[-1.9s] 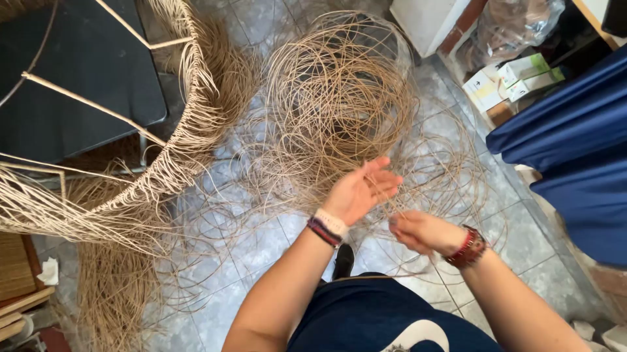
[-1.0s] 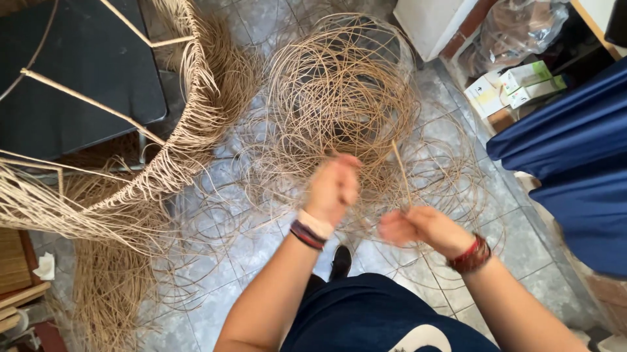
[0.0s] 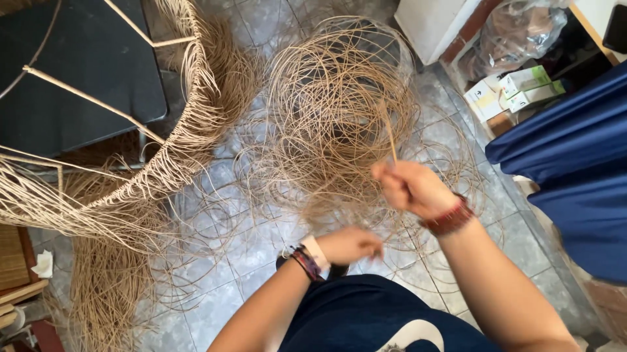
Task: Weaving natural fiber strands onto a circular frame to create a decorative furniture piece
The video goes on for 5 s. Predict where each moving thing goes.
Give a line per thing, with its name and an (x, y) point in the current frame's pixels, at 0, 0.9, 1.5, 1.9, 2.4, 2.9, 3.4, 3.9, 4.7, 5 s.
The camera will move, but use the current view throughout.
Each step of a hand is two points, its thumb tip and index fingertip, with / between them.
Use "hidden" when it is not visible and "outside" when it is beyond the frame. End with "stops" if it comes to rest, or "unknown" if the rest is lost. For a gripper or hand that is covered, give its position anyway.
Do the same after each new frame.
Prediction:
long tan fiber strand: (394, 156) (386, 197) (368, 204) (398, 162) (350, 207) (360, 197) (399, 196) (293, 199) (139, 249) (112, 231)
left hand: (376, 251)/(383, 252) (318, 165)/(329, 165) (323, 159)/(337, 159) (360, 215)/(368, 218) (326, 174)/(348, 171) (376, 213)/(401, 215) (316, 238)/(307, 239) (207, 250)/(214, 238) (143, 268)/(120, 234) (85, 285)/(88, 281)
right hand: (388, 164)/(373, 174) (397, 228)/(385, 236) (384, 232)/(383, 247) (384, 172)/(359, 169) (370, 220)/(363, 233) (366, 227)/(369, 247) (432, 200)/(435, 208) (377, 175)/(384, 181) (140, 244)/(152, 240) (138, 197)/(152, 198)

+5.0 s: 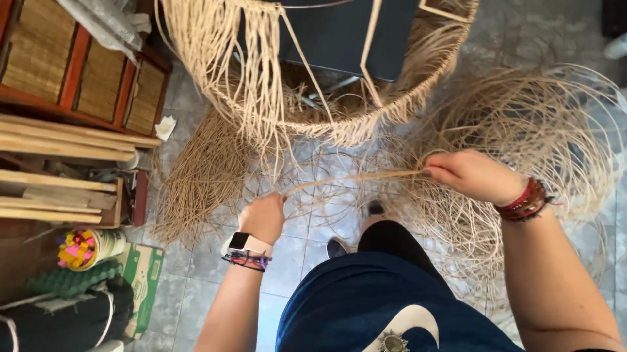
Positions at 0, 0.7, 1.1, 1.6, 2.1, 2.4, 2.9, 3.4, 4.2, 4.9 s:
long tan fiber strand: (355, 177) (344, 101) (314, 70) (307, 65) (337, 45) (310, 13) (352, 29) (353, 14) (338, 38) (332, 40)
left hand: (291, 203)/(287, 199) (358, 113)/(349, 96) (258, 99)/(262, 99) (241, 92)/(248, 95) (287, 43)/(291, 33) (332, 53)/(319, 14) (360, 62)/(362, 61) (353, 25)/(349, 14) (369, 92)/(375, 98) (356, 87)/(364, 82)
right hand: (426, 172)/(423, 175) (356, 106)/(354, 112) (375, 46)/(364, 54) (377, 44)/(377, 53) (383, 5)/(375, 13) (337, 9)/(341, 8) (369, 59)/(358, 57) (372, 29)/(366, 29) (348, 41)/(349, 48) (341, 46)/(341, 51)

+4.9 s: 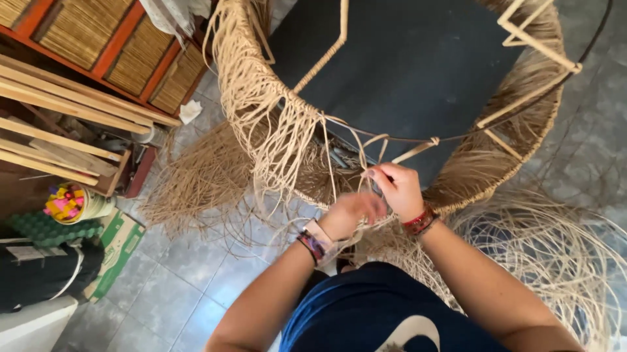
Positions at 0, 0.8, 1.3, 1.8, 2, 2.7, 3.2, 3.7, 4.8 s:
long tan fiber strand: (363, 158) (362, 160) (359, 156) (360, 160) (361, 162) (378, 156) (375, 146) (374, 159) (280, 170)
left hand: (371, 213)/(381, 211) (370, 225)/(377, 234) (365, 226)/(373, 235) (354, 238)/(352, 242) (361, 235)/(355, 251) (375, 155)/(371, 158) (372, 94)/(365, 100) (355, 120)/(356, 124) (237, 192)/(231, 171)
right hand: (370, 173)/(368, 177) (372, 174)/(367, 177) (373, 173)/(367, 175) (373, 176)/(367, 176) (371, 175)/(365, 175) (387, 179)/(378, 170) (387, 193)/(374, 190) (372, 210)/(363, 207) (322, 123)/(324, 118)

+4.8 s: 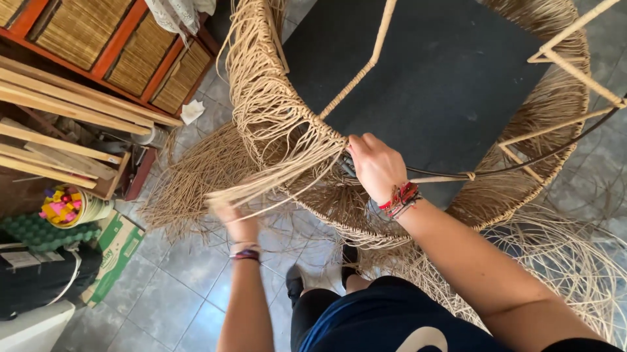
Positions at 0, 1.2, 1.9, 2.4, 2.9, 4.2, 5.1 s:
long tan fiber strand: hidden hidden hidden (475, 347) outside outside outside
left hand: (250, 209)/(244, 187) (428, 342)/(426, 342) outside outside outside outside outside
right hand: (349, 148)/(352, 142) outside outside outside/(478, 346) outside outside outside

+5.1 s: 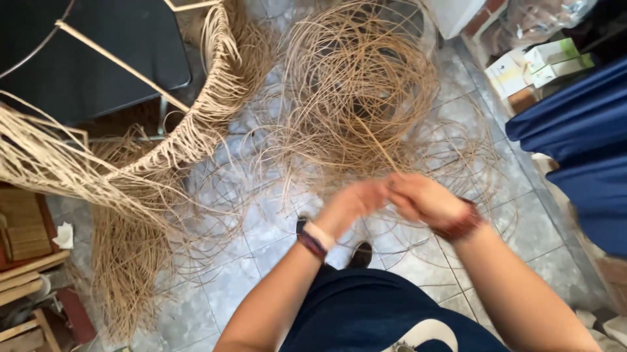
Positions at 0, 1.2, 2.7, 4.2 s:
long tan fiber strand: (384, 161) (401, 196) (424, 198) (401, 177)
left hand: (363, 202)/(378, 194) (393, 225)/(396, 230) (397, 213)/(407, 207) (392, 125)/(411, 120)
right hand: (390, 184)/(384, 192) (401, 148)/(379, 153) (434, 161)/(420, 166) (399, 211)/(395, 227)

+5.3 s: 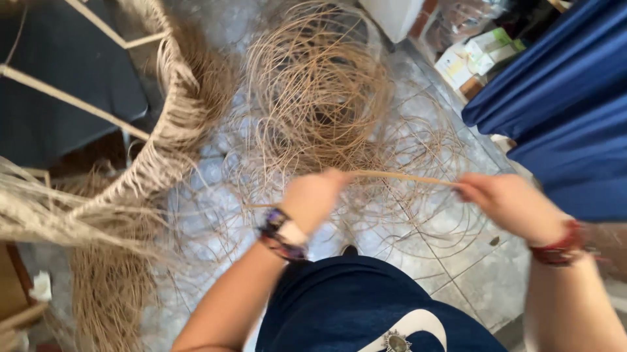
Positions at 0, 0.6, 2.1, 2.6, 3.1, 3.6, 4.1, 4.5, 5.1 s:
long tan fiber strand: (402, 177) (318, 205) (79, 220) (59, 176) (32, 148) outside (27, 109) (22, 107) (16, 114)
left hand: (342, 188)/(338, 189) (257, 252)/(261, 245) (55, 274)/(60, 278) (56, 188)/(45, 180) (7, 177)/(13, 170) outside (62, 128)/(61, 131) (22, 115)/(25, 112) (42, 126)/(43, 126)
right hand: (457, 194)/(457, 200) (385, 186)/(390, 187) (102, 201)/(114, 197) (79, 168)/(85, 175) (57, 117)/(59, 125) (1, 79)/outside (8, 105)/outside (68, 123)/(65, 123) (36, 113)/(39, 119)

